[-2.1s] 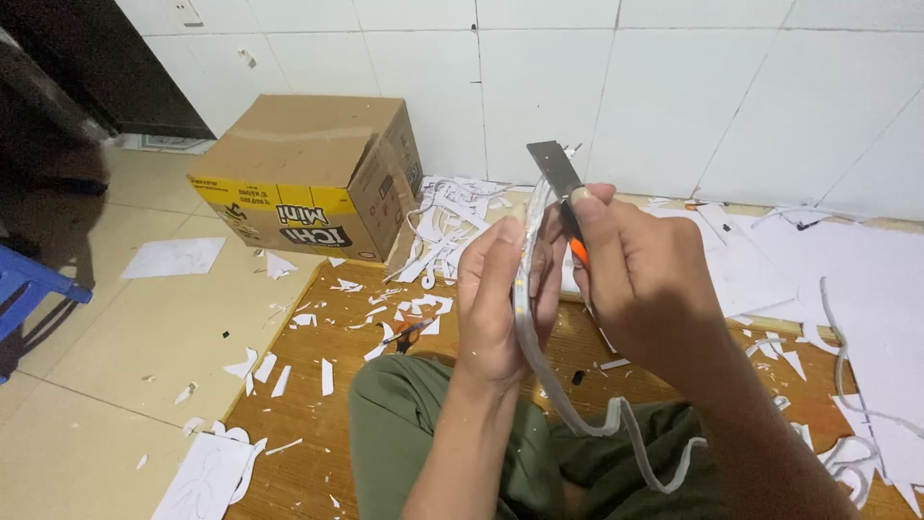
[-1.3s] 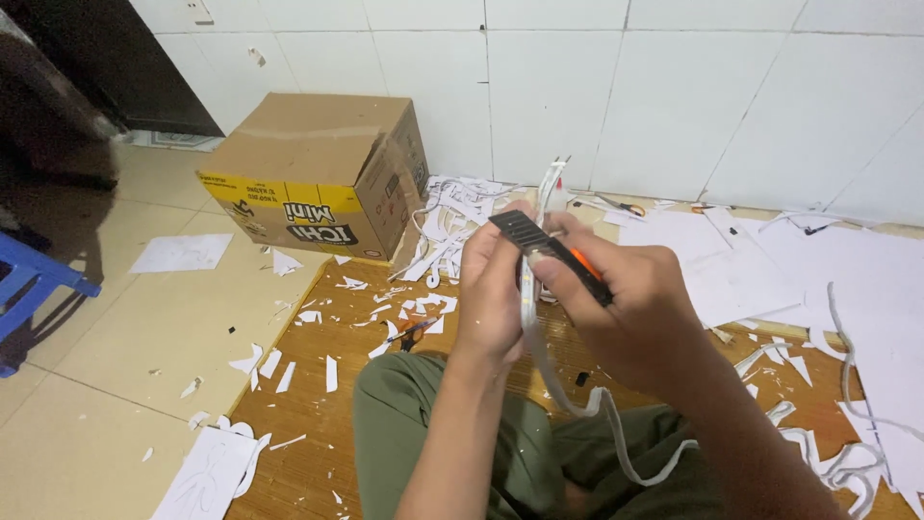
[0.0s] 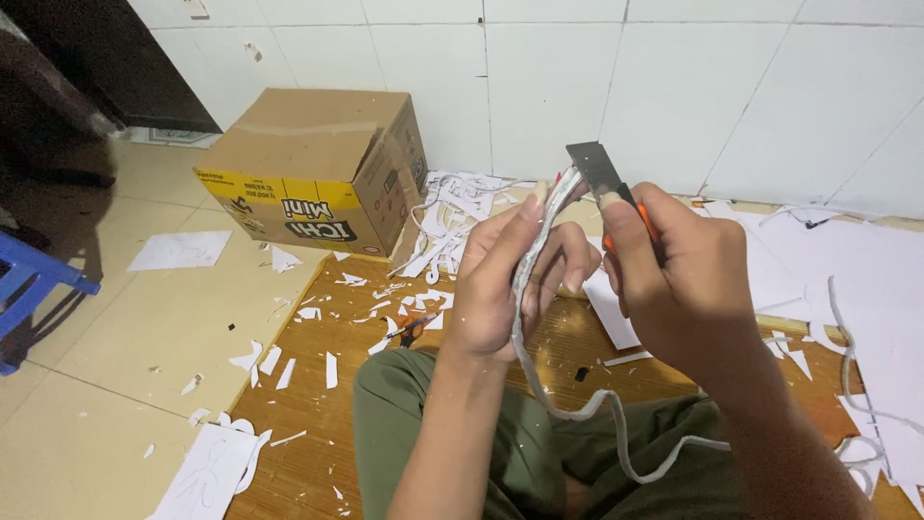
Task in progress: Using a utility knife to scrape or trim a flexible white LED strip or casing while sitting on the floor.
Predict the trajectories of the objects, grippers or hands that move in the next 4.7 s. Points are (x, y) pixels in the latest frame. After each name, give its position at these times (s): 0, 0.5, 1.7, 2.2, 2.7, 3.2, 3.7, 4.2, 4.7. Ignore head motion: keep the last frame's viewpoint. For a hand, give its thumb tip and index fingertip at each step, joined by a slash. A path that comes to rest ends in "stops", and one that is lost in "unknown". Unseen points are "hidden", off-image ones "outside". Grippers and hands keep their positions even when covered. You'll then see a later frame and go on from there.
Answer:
orange and black utility knife: (644, 231) (629, 226) (622, 234) (626, 233) (629, 236) (633, 232) (646, 228) (640, 229) (657, 209)
left hand: (527, 203)/(575, 225) (532, 205)/(569, 232) (536, 209)/(591, 183) (534, 208)/(586, 212) (531, 209)/(585, 204) (532, 203)/(586, 198) (531, 204)/(587, 187) (533, 206)/(587, 193) (533, 210)/(583, 185)
right hand: (611, 211)/(616, 262) (605, 216)/(600, 251) (598, 229)/(586, 234) (599, 227)/(589, 238) (605, 232)/(601, 247) (608, 226)/(603, 243) (617, 215)/(627, 248) (613, 215)/(620, 257) (632, 197)/(632, 239)

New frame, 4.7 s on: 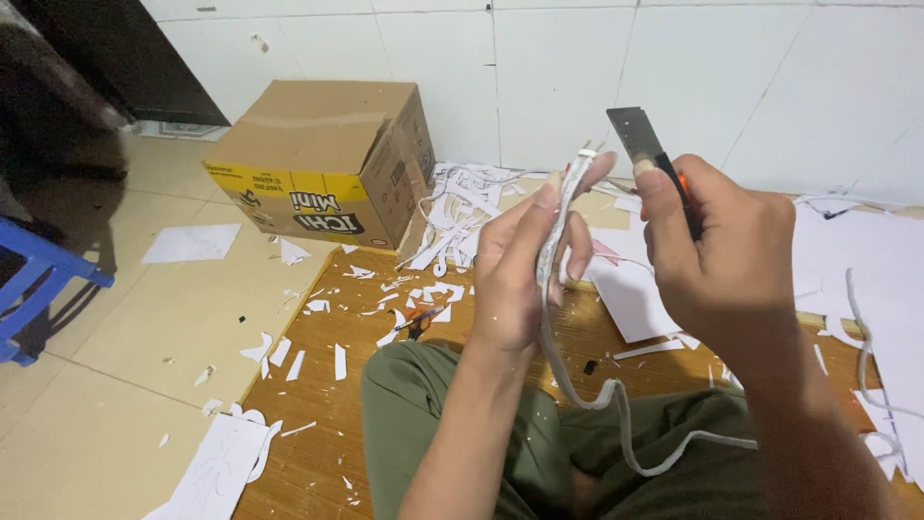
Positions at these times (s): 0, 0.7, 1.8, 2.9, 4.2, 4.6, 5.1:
orange and black utility knife: (677, 192) (667, 201) (645, 212) (597, 352) (627, 297) (638, 294) (621, 306)
flexible white LED strip: (576, 399) (575, 386) (574, 399) (577, 462) (561, 429) (554, 391) (547, 404)
left hand: (546, 193)/(599, 167) (534, 193)/(585, 164) (541, 185)/(594, 179) (538, 329)/(565, 356) (551, 258)/(600, 261) (545, 276)/(559, 238) (514, 275)/(543, 267)
right hand: (651, 180)/(650, 224) (636, 185)/(633, 228) (616, 204)/(613, 227) (573, 346)/(574, 356) (623, 293)/(604, 306) (619, 280)/(610, 296) (592, 299)/(584, 306)

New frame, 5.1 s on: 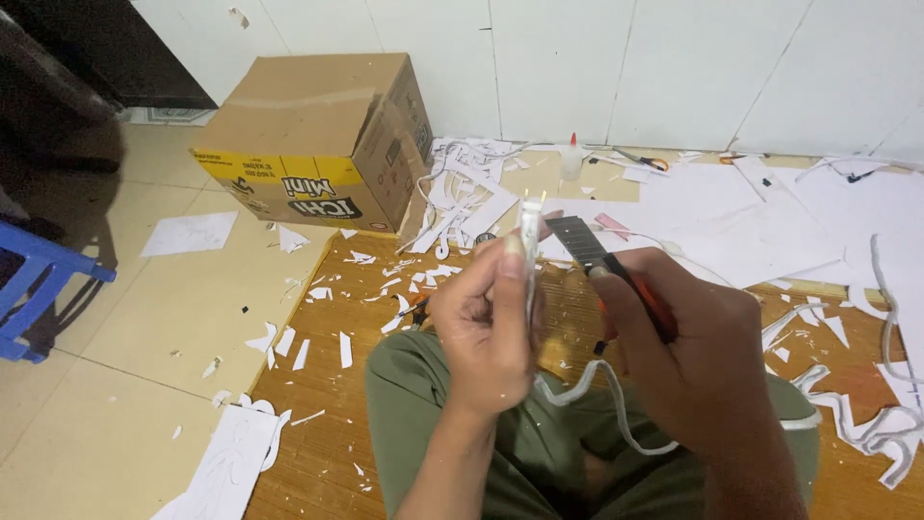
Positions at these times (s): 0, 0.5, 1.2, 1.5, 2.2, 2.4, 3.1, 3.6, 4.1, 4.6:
orange and black utility knife: (637, 290) (622, 344) (610, 22) (543, 204) (553, 290) (561, 265) (539, 282) (571, 269) (576, 275) (569, 262)
flexible white LED strip: (557, 399) (555, 312) (581, 118) (491, 212) (464, 267) (491, 253) (473, 292) stops
left hand: (520, 259)/(551, 250) (403, 151)/(430, 156) (267, 142)/(286, 76) (324, 155)/(360, 101) (364, 144)/(377, 131) (401, 147)/(426, 121) (412, 165)/(439, 212) (441, 164)/(452, 218) (464, 167)/(464, 225) (465, 166)/(463, 225)
right hand: (605, 284)/(596, 291) (572, 366)/(591, 354) (528, 40)/(552, 41) (489, 220)/(500, 235) (515, 334)/(515, 328) (531, 284)/(529, 292) (529, 268)/(545, 315) (539, 275)/(564, 313) (537, 290)/(560, 325) (535, 285)/(547, 303)

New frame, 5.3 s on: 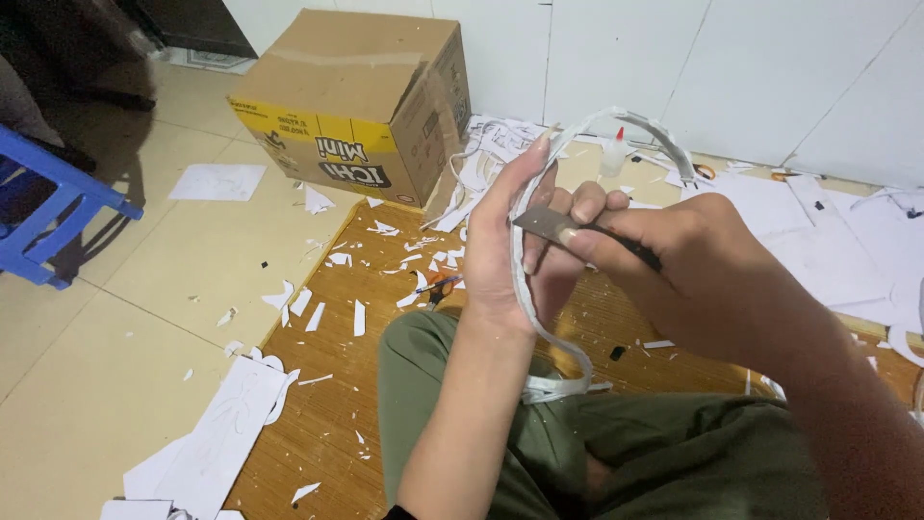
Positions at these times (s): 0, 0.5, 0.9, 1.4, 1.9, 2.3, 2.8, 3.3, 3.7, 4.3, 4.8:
orange and black utility knife: (628, 247) (627, 243) (643, 246) (642, 254) (645, 246) (636, 254) (639, 265) (640, 265) (627, 264) (655, 226) (638, 286)
flexible white LED strip: (518, 274) (529, 265) (538, 264) (544, 265) (544, 265) (544, 266) (543, 270) (548, 271) (549, 244) (587, 215) (530, 236)
left hand: (529, 145)/(504, 224) (543, 140)/(524, 203) (561, 143)/(579, 153) (567, 138)/(536, 198) (564, 146)/(594, 153) (559, 146)/(548, 196) (569, 150)/(545, 200) (568, 149)/(548, 195) (517, 90)/(521, 143) (569, 153)/(593, 179) (476, 115)/(524, 164)
right hand: (591, 252)/(590, 268) (599, 262)/(582, 237) (603, 258)/(611, 269) (605, 274)/(607, 278) (602, 263)/(597, 245) (596, 269)/(598, 253) (596, 275)/(605, 296) (598, 276)/(609, 298) (575, 291)/(604, 295) (589, 250)/(600, 232) (628, 258)/(580, 250)

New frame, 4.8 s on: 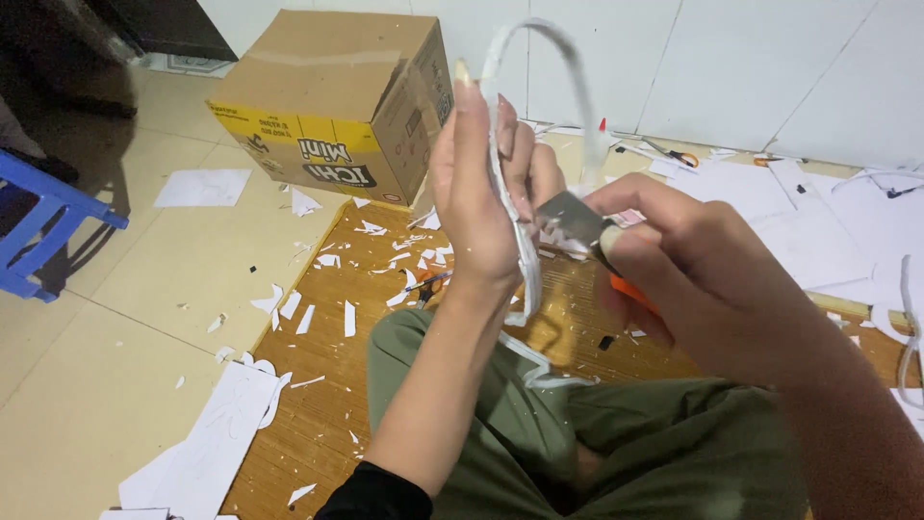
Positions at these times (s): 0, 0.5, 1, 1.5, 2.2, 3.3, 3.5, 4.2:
orange and black utility knife: (628, 272) (657, 247) (665, 255) (673, 247) (676, 220) (662, 235) (612, 276) (681, 181)
flexible white LED strip: (515, 224) (532, 238) (543, 236) (547, 232) (549, 222) (551, 219) (548, 200) (611, 210)
left hand: (455, 99)/(507, 150) (534, 125)/(550, 162) (555, 137)/(589, 155) (560, 141)/(591, 153) (566, 138)/(595, 135) (559, 125)/(561, 170) (518, 74)/(542, 107) (564, 214)/(593, 278)
right hand: (617, 244)/(568, 237) (615, 255)/(643, 283) (624, 272)/(655, 301) (624, 263)/(654, 280) (631, 225)/(669, 253) (616, 255)/(639, 288) (548, 313)/(565, 287) (632, 176)/(635, 184)

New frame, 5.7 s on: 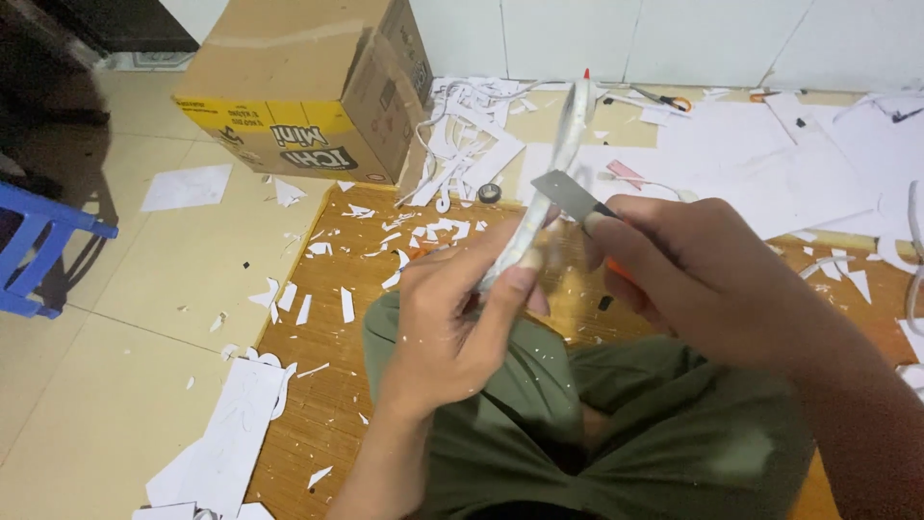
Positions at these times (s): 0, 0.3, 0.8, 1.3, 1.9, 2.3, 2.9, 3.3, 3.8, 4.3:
orange and black utility knife: (624, 248) (621, 273) (620, 262) (613, 258) (603, 259) (644, 230) (605, 269) (578, 302) (569, 360) (530, 377)
flexible white LED strip: (531, 224) (531, 229) (535, 234) (520, 240) (513, 244) (511, 222) (537, 176) (500, 197) (495, 258) (441, 265)
left hand: (528, 270)/(544, 212) (531, 275)/(542, 213) (533, 276)/(554, 234) (537, 262)/(559, 218) (554, 274)/(559, 252) (461, 225)/(533, 171) (470, 216)/(511, 131) (426, 162)/(482, 129) (429, 164)/(490, 155) (380, 155)/(404, 184)
right hand: (603, 230)/(631, 301) (598, 236)/(624, 304) (579, 259)/(538, 259) (573, 251)/(591, 284) (572, 258)/(575, 273) (605, 227)/(605, 242) (558, 295)/(574, 295) (529, 329)/(539, 325) (519, 408)/(523, 387) (498, 428)/(530, 409)

